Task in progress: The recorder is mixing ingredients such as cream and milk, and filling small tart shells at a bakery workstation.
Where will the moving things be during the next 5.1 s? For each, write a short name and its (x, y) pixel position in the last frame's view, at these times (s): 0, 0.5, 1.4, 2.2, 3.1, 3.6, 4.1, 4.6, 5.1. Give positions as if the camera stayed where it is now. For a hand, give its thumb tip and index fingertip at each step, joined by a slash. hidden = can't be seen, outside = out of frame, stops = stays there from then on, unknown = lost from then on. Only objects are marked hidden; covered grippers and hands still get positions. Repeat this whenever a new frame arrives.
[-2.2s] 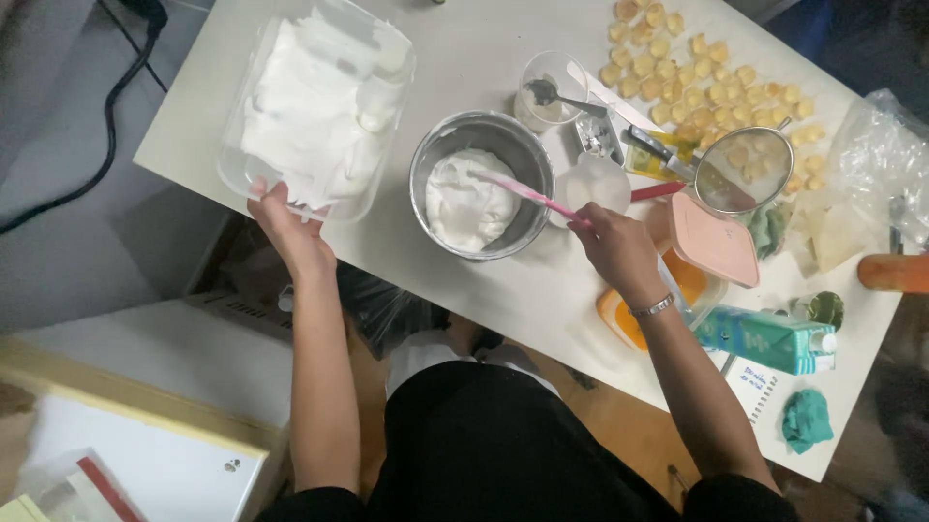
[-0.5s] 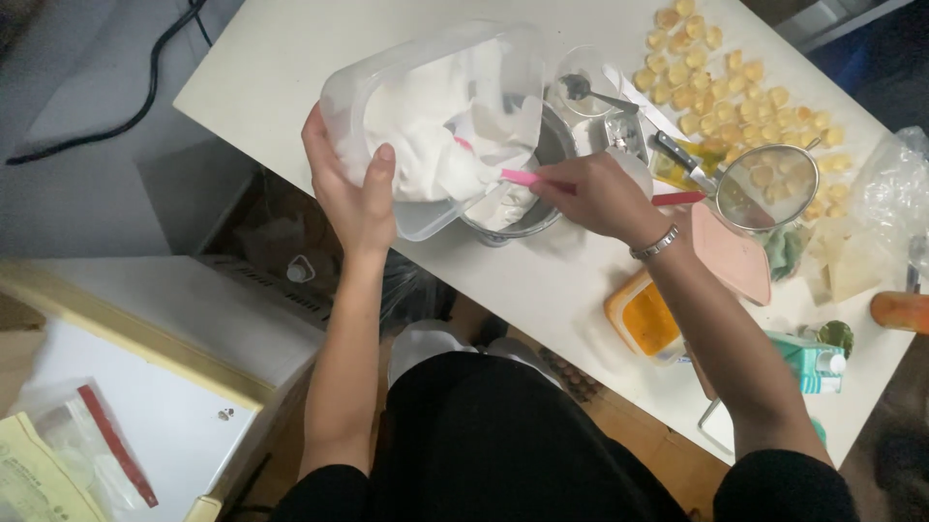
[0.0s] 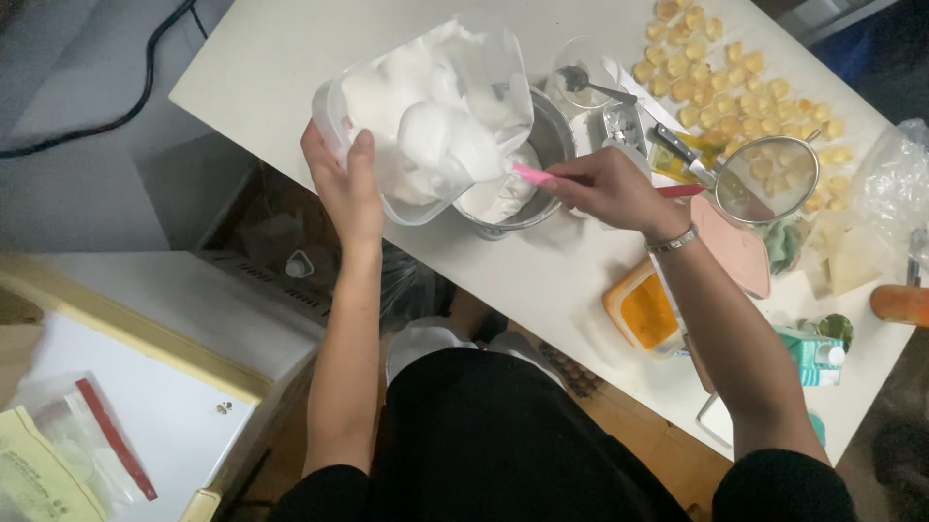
clear rectangular plastic tub of cream: (424, 119) (355, 108) (338, 128) (405, 131) (415, 133) (420, 133) (423, 133) (397, 124) (371, 123)
pink silicone spatula: (515, 168) (588, 123) (576, 140) (535, 137) (538, 131) (498, 190) (462, 227) (483, 213) (562, 169)
left hand: (367, 135)/(324, 112) (286, 167)/(283, 153) (285, 194)/(267, 182) (357, 181)/(308, 145) (390, 194)/(305, 136) (380, 182)/(307, 124) (390, 182)/(315, 136) (337, 181)/(299, 153) (303, 186)/(297, 168)
right hand: (547, 189)/(542, 188) (626, 153)/(619, 143) (602, 191)/(605, 173) (588, 177)/(586, 157) (578, 157)/(576, 137) (535, 212)/(530, 202) (496, 243)/(492, 238) (517, 237)/(502, 230) (595, 209)/(580, 199)

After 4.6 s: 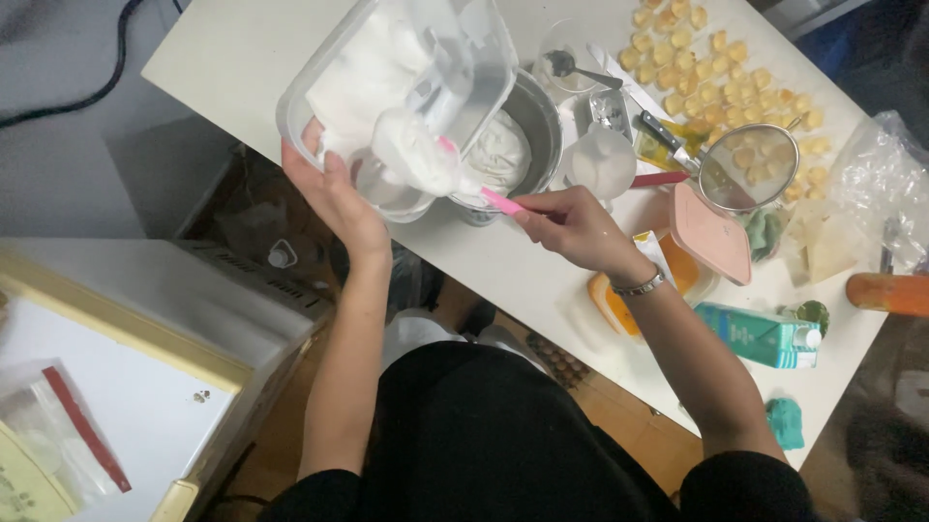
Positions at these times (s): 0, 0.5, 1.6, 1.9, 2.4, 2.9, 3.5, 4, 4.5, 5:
clear rectangular plastic tub of cream: (398, 99) (369, 98) (357, 85) (375, 87) (473, 93) (506, 93) (508, 100) (449, 86) (435, 92) (433, 125)
pink silicone spatula: (483, 194) (566, 150) (548, 168) (574, 163) (583, 105) (526, 115) (557, 104) (550, 117) (599, 138) (557, 87)
left hand: (334, 155)/(294, 125) (297, 161)/(290, 142) (270, 164)/(287, 137) (295, 153)/(288, 137) (421, 144)/(358, 93) (444, 137)/(386, 82) (448, 145)/(385, 90) (354, 138)/(351, 122) (351, 155)/(324, 135) (374, 195)/(307, 151)
right hand: (518, 220)/(502, 213) (598, 193)/(582, 182) (600, 220)/(597, 202) (610, 216)/(611, 196) (619, 158)/(620, 141) (603, 167)/(583, 128) (652, 137)/(629, 113) (646, 159)/(611, 128) (699, 175)/(658, 145) (647, 124)/(632, 95)

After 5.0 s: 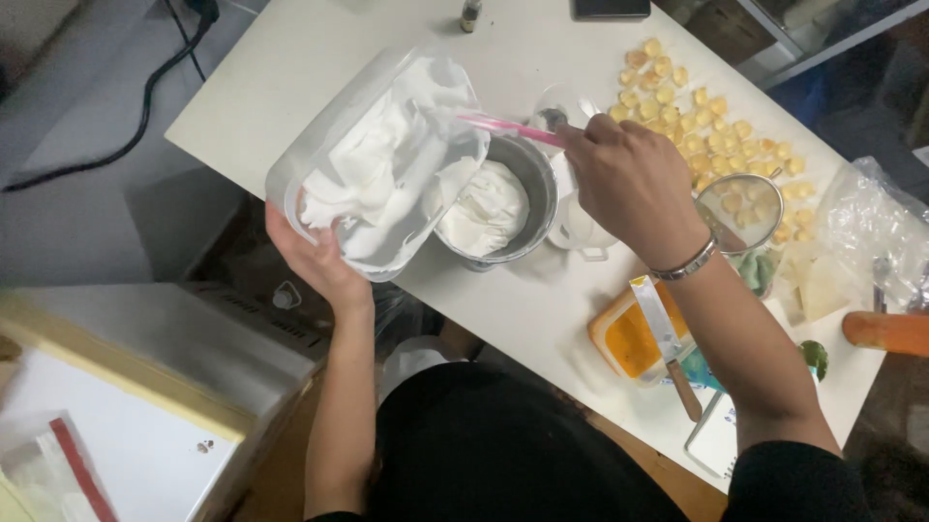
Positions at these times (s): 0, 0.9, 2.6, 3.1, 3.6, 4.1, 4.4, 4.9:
clear rectangular plastic tub of cream: (377, 162) (400, 131) (424, 99) stops
pink silicone spatula: (508, 128) (542, 217) (445, 91) stops
steel mixing bowl: (491, 199) (491, 199) (491, 199) (498, 202) (475, 201) (408, 216) (419, 196) (409, 207)
teal milk carton: (700, 368) (700, 368) (700, 368) (700, 368) (700, 368) (700, 368) (700, 368) (874, 419)
white screw cap: (812, 382) (812, 382) (812, 382) (812, 382) (812, 382) (812, 382) (812, 382) (861, 431)
left hand: (330, 225)/(275, 187) (364, 188)/(300, 164) (382, 139)/(393, 145) (408, 202)/(416, 209) (409, 233)/(410, 242) (344, 265)/(348, 275) (351, 258)/(354, 260) (603, 334)/(610, 326)
right hand: (575, 159)/(561, 133) (592, 243)/(572, 235) unknown

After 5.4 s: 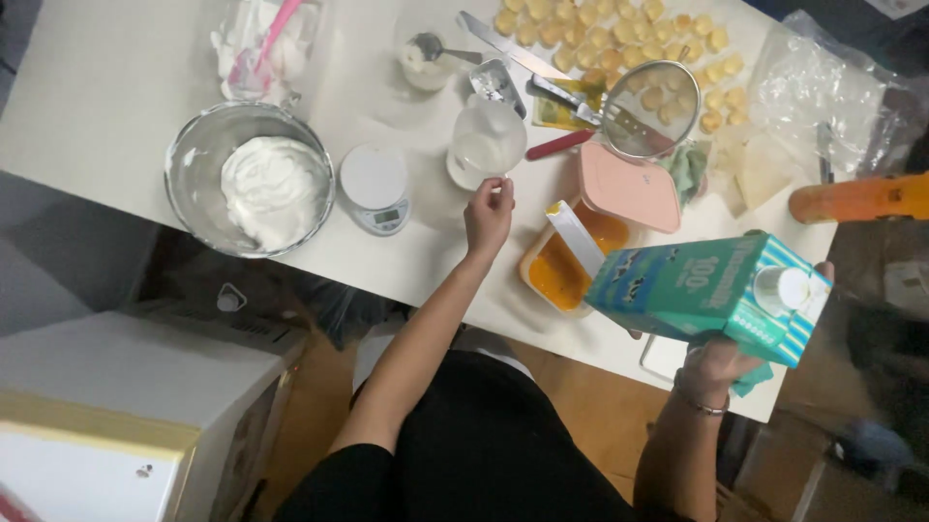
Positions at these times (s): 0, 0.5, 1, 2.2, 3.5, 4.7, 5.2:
translucent measuring cup: (486, 144) (391, 158) (395, 156) (427, 149) (356, 162) (401, 152) (401, 152)
teal milk carton: (707, 294) (607, 246) (584, 245) (613, 241) (647, 281) (625, 284) (608, 284)
white screw cap: (787, 289) (628, 218) (595, 210) (612, 202) (667, 256) (643, 259) (616, 261)
left hand: (509, 185)/(507, 188) (429, 198)/(430, 199) (431, 205)/(427, 199) (471, 178)/(457, 140) (383, 202)/(362, 193) (429, 253)/(420, 222) (437, 256)/(416, 222)
right hand: (740, 325)/(806, 282) (597, 281)/(694, 210) (569, 272)/(660, 202) (593, 259)/(666, 202) (627, 312)/(722, 267) (612, 312)/(700, 265) (592, 316)/(675, 262)

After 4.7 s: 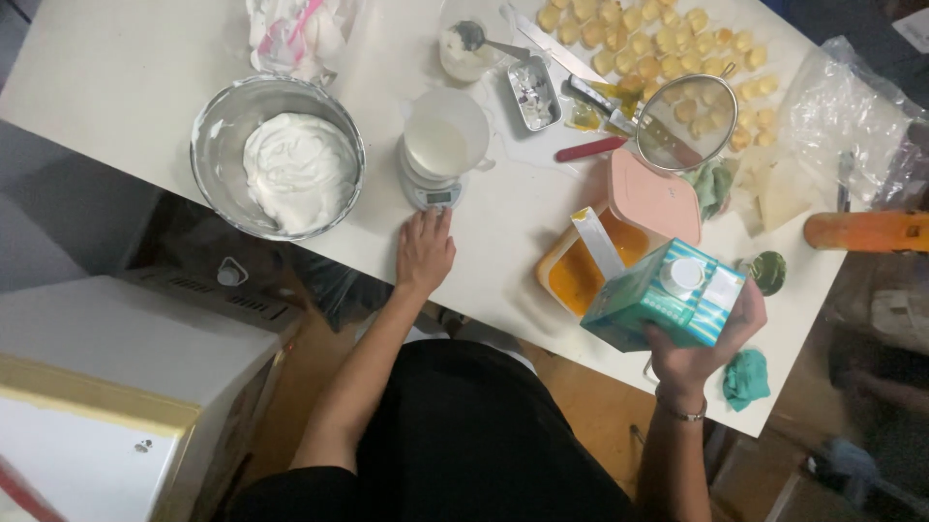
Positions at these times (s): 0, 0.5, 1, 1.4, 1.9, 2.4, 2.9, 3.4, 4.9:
teal milk carton: (663, 297) (646, 295) (581, 316) (565, 302) (525, 272) (518, 234) (558, 137) (577, 113) (533, 131)
white screw cap: (685, 274) (656, 272) (585, 283) (524, 293) (474, 267) (378, 259) (339, 269) (334, 273) (328, 161)
left hand: (452, 241)/(447, 209) (459, 245)/(443, 208) (549, 325)/(572, 298) (540, 311)/(533, 278) (489, 277)/(474, 256) (389, 251)/(381, 262) (351, 266)/(341, 253) (347, 272)/(334, 254) (341, 175)/(320, 145)
right hand: (645, 324)/(743, 286) (623, 326)/(717, 281) (571, 347)/(621, 289) (553, 333)/(586, 272) (513, 311)/(532, 238) (505, 272)/(530, 201) (518, 171)/(526, 88) (515, 149)/(506, 76) (506, 151)/(515, 63)

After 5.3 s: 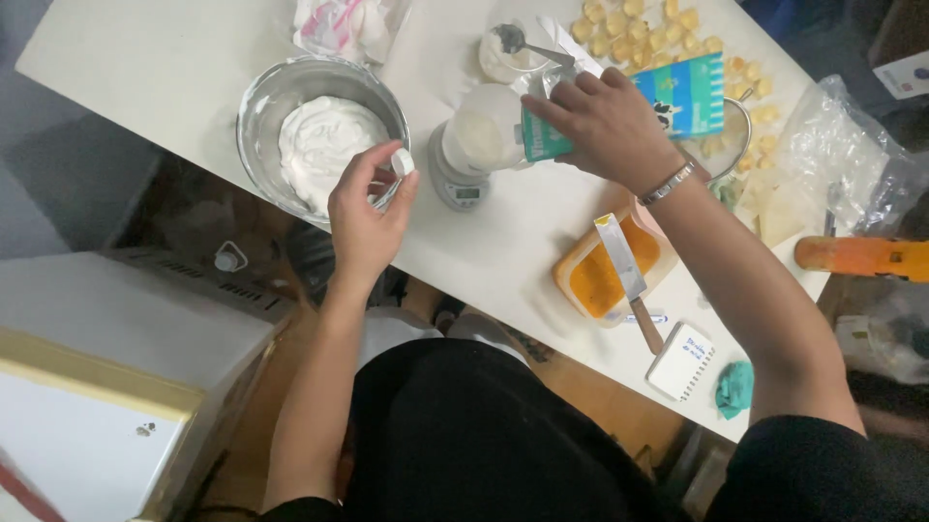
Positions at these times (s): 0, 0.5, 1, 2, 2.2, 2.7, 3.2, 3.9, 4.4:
teal milk carton: (624, 109) (617, 92) (635, 88) (640, 110) (641, 116) (634, 128) (627, 223) (794, 419) (793, 452)
white screw cap: (402, 161) (407, 168) (431, 162) (501, 145) (506, 145) (508, 150) (572, 189) (804, 395) hidden
left hand: (415, 175)/(396, 143) (419, 182)/(403, 151) (440, 177)/(426, 145) (505, 160)/(504, 129) (510, 160)/(509, 132) (515, 166)/(512, 140) (572, 203)/(578, 173) (814, 413)/(801, 384) (868, 457)/(909, 457)
right hand: (561, 159)/(529, 100) (568, 160)/(516, 99) (587, 171)/(526, 105) (572, 150)/(535, 127) (571, 160)/(535, 140) (576, 157)/(559, 130) (594, 240)/(636, 194) (772, 424)/(827, 411) (778, 458)/(819, 444)

